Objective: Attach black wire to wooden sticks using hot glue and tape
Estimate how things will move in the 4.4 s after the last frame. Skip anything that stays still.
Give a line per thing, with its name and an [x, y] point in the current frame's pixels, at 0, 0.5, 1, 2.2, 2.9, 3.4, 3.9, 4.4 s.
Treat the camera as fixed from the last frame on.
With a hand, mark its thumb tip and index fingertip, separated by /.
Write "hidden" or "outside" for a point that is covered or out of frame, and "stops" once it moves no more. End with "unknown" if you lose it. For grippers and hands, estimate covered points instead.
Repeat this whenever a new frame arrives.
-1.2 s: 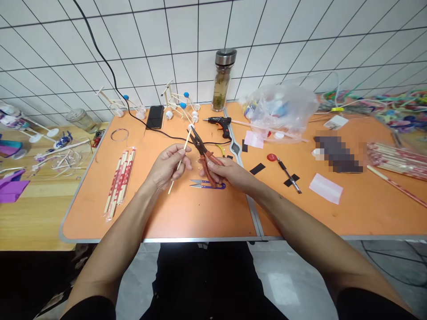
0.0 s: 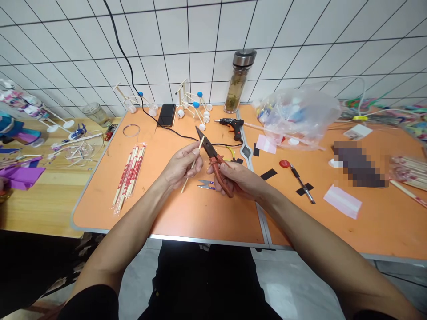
thin wooden stick: [193, 164] [192, 166] [190, 172] [185, 176] stops
left hand: [205, 148]/[207, 148] [207, 150]/[207, 153] [210, 153]/[206, 153] [206, 160]/[213, 157] stops
right hand: [218, 163]/[208, 174] [212, 182]/[210, 163] [216, 169]/[215, 171] [217, 165]/[213, 170] [217, 167]/[212, 167] [216, 168]/[212, 167] [215, 168]/[215, 170] [216, 166]/[218, 171]

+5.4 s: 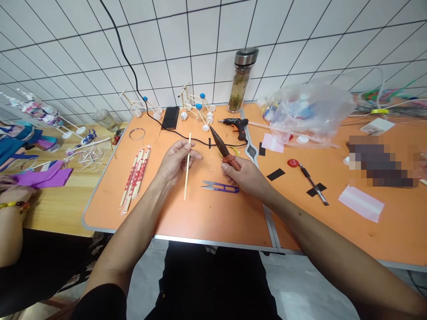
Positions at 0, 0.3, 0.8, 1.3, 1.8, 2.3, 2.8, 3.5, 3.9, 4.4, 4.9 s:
thin wooden stick: [187, 166] [197, 176] [210, 171] [207, 169] [170, 108] [170, 99] stops
red-handled pliers: [227, 156] [241, 147] [247, 143] [246, 144] [231, 151] [220, 158] stops
left hand: [197, 142]/[192, 146] [218, 163]/[210, 167] [214, 172]/[213, 172] [203, 174]/[204, 174] [170, 115]/[169, 112] [171, 104]/[172, 99] [172, 104]/[173, 98] [172, 104]/[173, 97] stops
right hand: [220, 166]/[223, 168] [221, 162]/[228, 157] [226, 159]/[236, 152] [225, 159]/[234, 154] [219, 164]/[223, 159] [215, 171]/[216, 168] stops

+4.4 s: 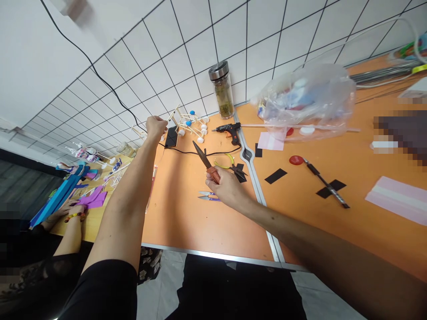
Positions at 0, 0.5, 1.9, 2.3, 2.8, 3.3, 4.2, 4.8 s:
thin wooden stick: [167, 124] [167, 123] [165, 125] [175, 134] [190, 150] [201, 157] stops
left hand: [166, 127]/[165, 124] [166, 126]/[165, 124] [164, 128]/[162, 125] [175, 136]/[173, 140] [193, 150]/[187, 156] [204, 157]/[196, 162] [202, 160]/[197, 163] [202, 160]/[197, 164]
right hand: [207, 181]/[207, 178] [208, 181]/[208, 178] [208, 178]/[207, 176] [207, 170]/[206, 177] [212, 170]/[210, 170] [217, 169]/[212, 161] [217, 169]/[212, 162] [216, 170]/[218, 171]

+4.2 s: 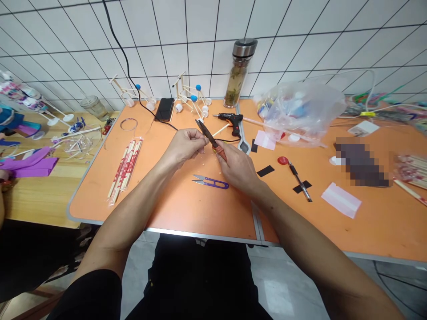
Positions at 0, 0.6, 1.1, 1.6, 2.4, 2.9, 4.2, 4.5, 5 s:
thin wooden stick: [209, 139] [210, 139] [211, 142] [198, 158] [198, 152] [173, 132] [217, 147] [217, 146] [216, 144]
red-handled pliers: [216, 146] [218, 147] [220, 151] [213, 159] [212, 161] [262, 136] [261, 151] stops
left hand: [207, 141]/[203, 143] [209, 141]/[204, 144] [214, 147]/[205, 147] [214, 144]/[211, 144] [206, 143]/[204, 144] [172, 137]/[172, 138] [215, 148]/[213, 154] [209, 141]/[210, 150] [211, 144]/[204, 149]
right hand: [218, 154]/[212, 146] [218, 155]/[217, 157] [218, 158]/[217, 159] [212, 165]/[214, 170] [214, 164]/[212, 169] [259, 142]/[262, 140] [221, 147]/[225, 150] [225, 147]/[228, 150] [223, 149]/[224, 144]

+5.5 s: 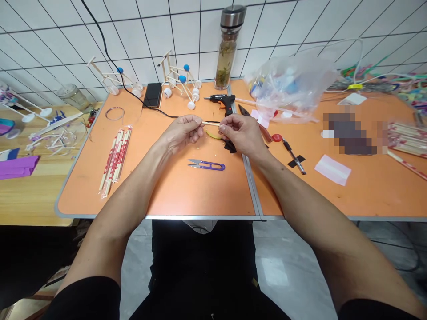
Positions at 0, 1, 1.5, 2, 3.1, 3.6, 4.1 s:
thin wooden stick: [210, 124] [211, 126] [210, 122] [213, 128] [179, 116] [183, 119] [183, 120]
left hand: [207, 118]/[202, 126] [212, 125]/[204, 129] [205, 122]/[197, 128] [216, 128]/[210, 132] [178, 120]/[180, 118] [182, 122]/[182, 121] [183, 124]/[182, 122]
right hand: [215, 128]/[220, 130] [214, 124]/[220, 129] [217, 118]/[220, 119] [212, 126]/[219, 129] [240, 143]/[238, 145] [234, 145]/[239, 147] [213, 121]/[209, 125]

